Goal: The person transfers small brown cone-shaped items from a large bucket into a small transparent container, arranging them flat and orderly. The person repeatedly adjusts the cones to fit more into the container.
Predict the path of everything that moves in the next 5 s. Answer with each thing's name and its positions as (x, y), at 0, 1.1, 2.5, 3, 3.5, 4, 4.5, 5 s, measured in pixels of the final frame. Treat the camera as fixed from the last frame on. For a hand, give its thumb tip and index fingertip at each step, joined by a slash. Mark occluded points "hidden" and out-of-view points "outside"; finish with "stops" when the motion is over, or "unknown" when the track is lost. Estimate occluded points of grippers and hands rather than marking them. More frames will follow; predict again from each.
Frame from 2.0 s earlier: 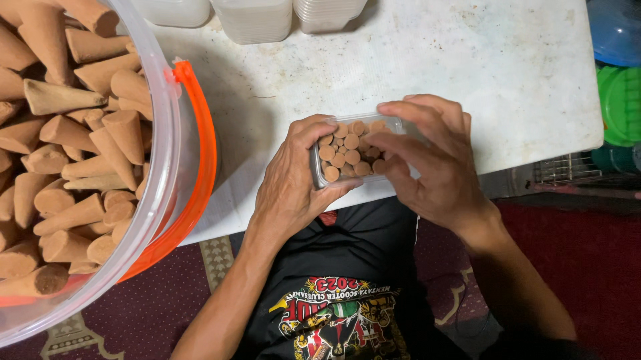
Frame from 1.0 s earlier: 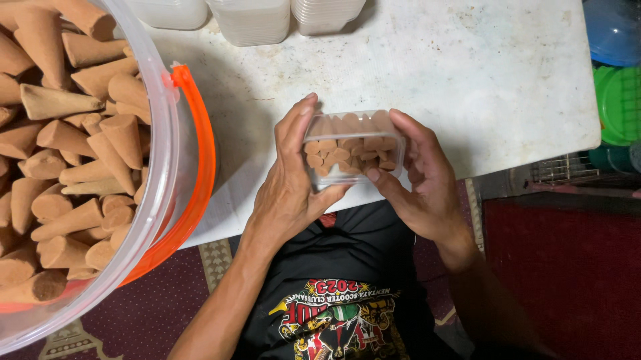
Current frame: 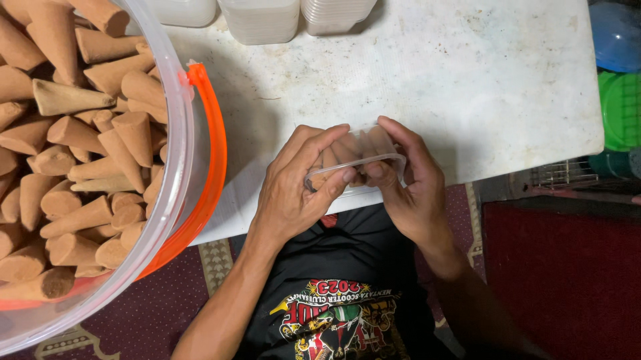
small clear plastic container of brown cones: (355, 161) (362, 172) (384, 159) stops
left hand: (349, 170)/(346, 130) (348, 152)/(342, 121) (365, 143)/(356, 137) (406, 200)/(399, 158) (392, 190)/(388, 151) (363, 180)/(375, 144) (363, 169)/(378, 147) (367, 173)/(373, 140)
right hand: (372, 165)/(382, 124) (397, 157)/(385, 114) (411, 136)/(400, 127) (415, 169)/(412, 152) (408, 157)/(394, 145) (397, 160)/(393, 153) (386, 162)/(397, 147) (378, 163)/(381, 159)

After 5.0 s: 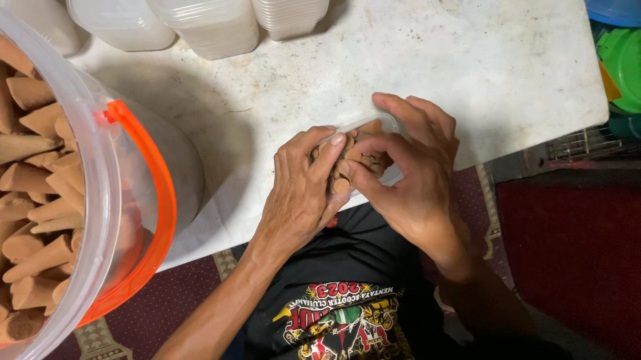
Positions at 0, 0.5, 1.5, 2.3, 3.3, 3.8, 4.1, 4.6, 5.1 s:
small clear plastic container of brown cones: (358, 160) (355, 157) (354, 158) (351, 156) (352, 156) (350, 157) (351, 157) (330, 168) (336, 167)
left hand: (345, 172)/(338, 140) (357, 182)/(335, 128) (364, 187)/(343, 142) (368, 189)/(338, 161) (362, 187)/(320, 143) (354, 182)/(319, 141) (349, 179)/(319, 141) (334, 198)/(299, 151) (296, 164)/(302, 141)
right hand: (353, 161)/(355, 156) (356, 154)/(354, 153) (407, 150)/(369, 130) (399, 163)/(359, 162) (352, 153)/(345, 149) (354, 165)/(327, 156) (343, 160)/(335, 154) (328, 162)/(320, 154) (359, 159)/(369, 118)

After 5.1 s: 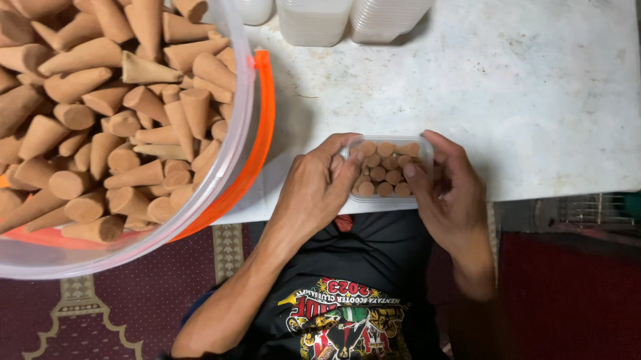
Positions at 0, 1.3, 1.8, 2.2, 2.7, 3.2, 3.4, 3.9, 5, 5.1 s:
small clear plastic container of brown cones: (388, 170) (397, 165) (396, 167) (399, 169) (402, 172) (395, 169) (399, 171) (400, 172) (393, 169) (393, 170)
left hand: (356, 158)/(362, 139) (392, 157)/(378, 115) (405, 184)/(406, 173) (424, 214)/(421, 174) (411, 211)/(422, 170) (399, 195)/(408, 165) (393, 196)/(396, 154) (395, 196)/(395, 150) (379, 203)/(383, 167) (378, 200)/(384, 169)
right hand: (410, 168)/(428, 133) (440, 164)/(448, 133) (447, 182)/(423, 164) (460, 198)/(425, 184) (461, 194)/(431, 183) (447, 192)/(419, 181) (421, 176)/(415, 161) (397, 177)/(397, 163) (382, 190)/(377, 187) (377, 192)/(374, 189)

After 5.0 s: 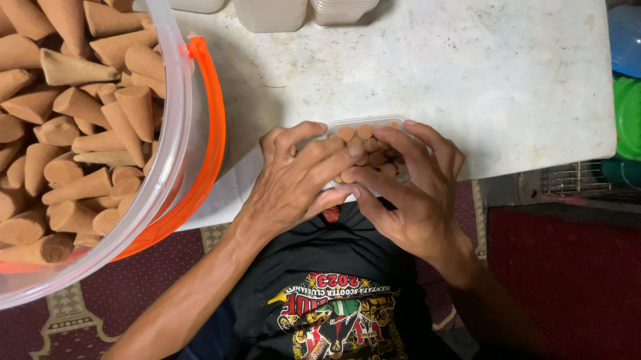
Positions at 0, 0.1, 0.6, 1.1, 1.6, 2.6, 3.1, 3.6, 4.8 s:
small clear plastic container of brown cones: (366, 153) (367, 154) (367, 154) (370, 153) (374, 154) (368, 151) (375, 154) stops
left hand: (356, 190)/(356, 152) (354, 187)/(358, 155) (356, 184)/(362, 150) (360, 190)/(370, 167) (359, 186)/(366, 162) (361, 187)/(384, 144) (374, 189)/(370, 124) (379, 204)/(375, 127) (368, 135)/(361, 130)
right hand: (356, 176)/(351, 173) (352, 179)/(348, 175) (352, 179)/(360, 175) (362, 187)/(369, 167) (365, 180)/(372, 167) (381, 181)/(403, 151) (371, 175)/(386, 145) (384, 162)/(397, 127) (384, 151)/(382, 137)

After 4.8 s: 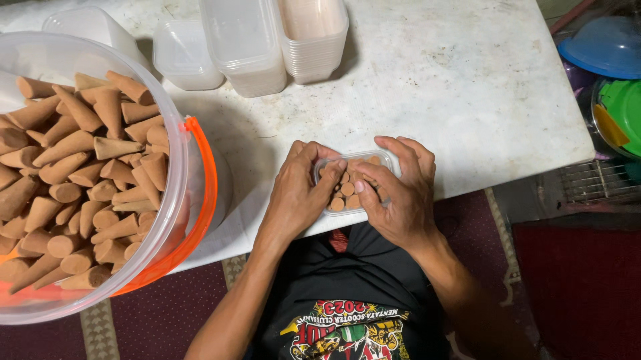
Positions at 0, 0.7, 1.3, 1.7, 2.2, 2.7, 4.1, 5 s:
left hand: (341, 167)/(337, 164) (372, 215)/(361, 171) (379, 228)/(380, 170) (386, 203)/(389, 164) (374, 206)/(367, 191) (373, 205)/(371, 181) (332, 200)/(336, 178) (335, 200)/(338, 178)
right hand: (359, 179)/(356, 168) (377, 179)/(378, 166) (389, 187)/(390, 175) (388, 192)/(387, 181) (387, 202)/(388, 197) (378, 200)/(379, 196) (365, 199)/(351, 182) (357, 196)/(354, 190)

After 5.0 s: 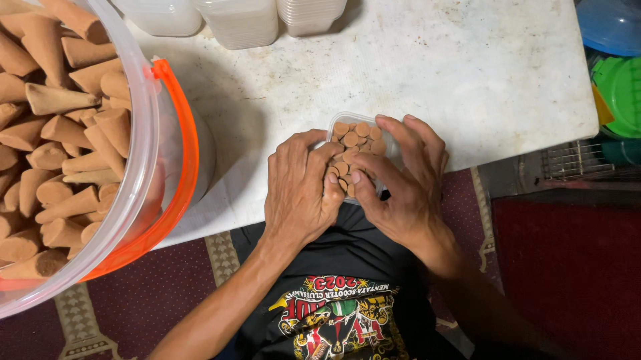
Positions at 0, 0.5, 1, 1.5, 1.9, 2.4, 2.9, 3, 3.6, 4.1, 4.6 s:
small clear plastic container of brown cones: (356, 158) (354, 157) (356, 157) (357, 157) (385, 166) (393, 163) (406, 161) (405, 159) (402, 158) (390, 152) (376, 152)
left hand: (334, 172)/(338, 148) (343, 190)/(338, 180) (321, 179)/(327, 175) (325, 134)/(328, 110) (360, 139)/(351, 151) (377, 138)/(380, 133) (385, 134)/(381, 134) (391, 134)/(386, 131) (408, 131)/(392, 134) (389, 130)/(381, 130) (366, 129)/(369, 124)
right hand: (359, 168)/(355, 162) (373, 167)/(370, 159) (360, 186)/(352, 180) (379, 182)/(393, 149) (420, 151)/(437, 119) (440, 147)/(449, 122) (454, 147)/(460, 126) (445, 148)/(453, 126) (436, 140)/(441, 122) (437, 144)/(442, 123) (411, 148)/(418, 125)

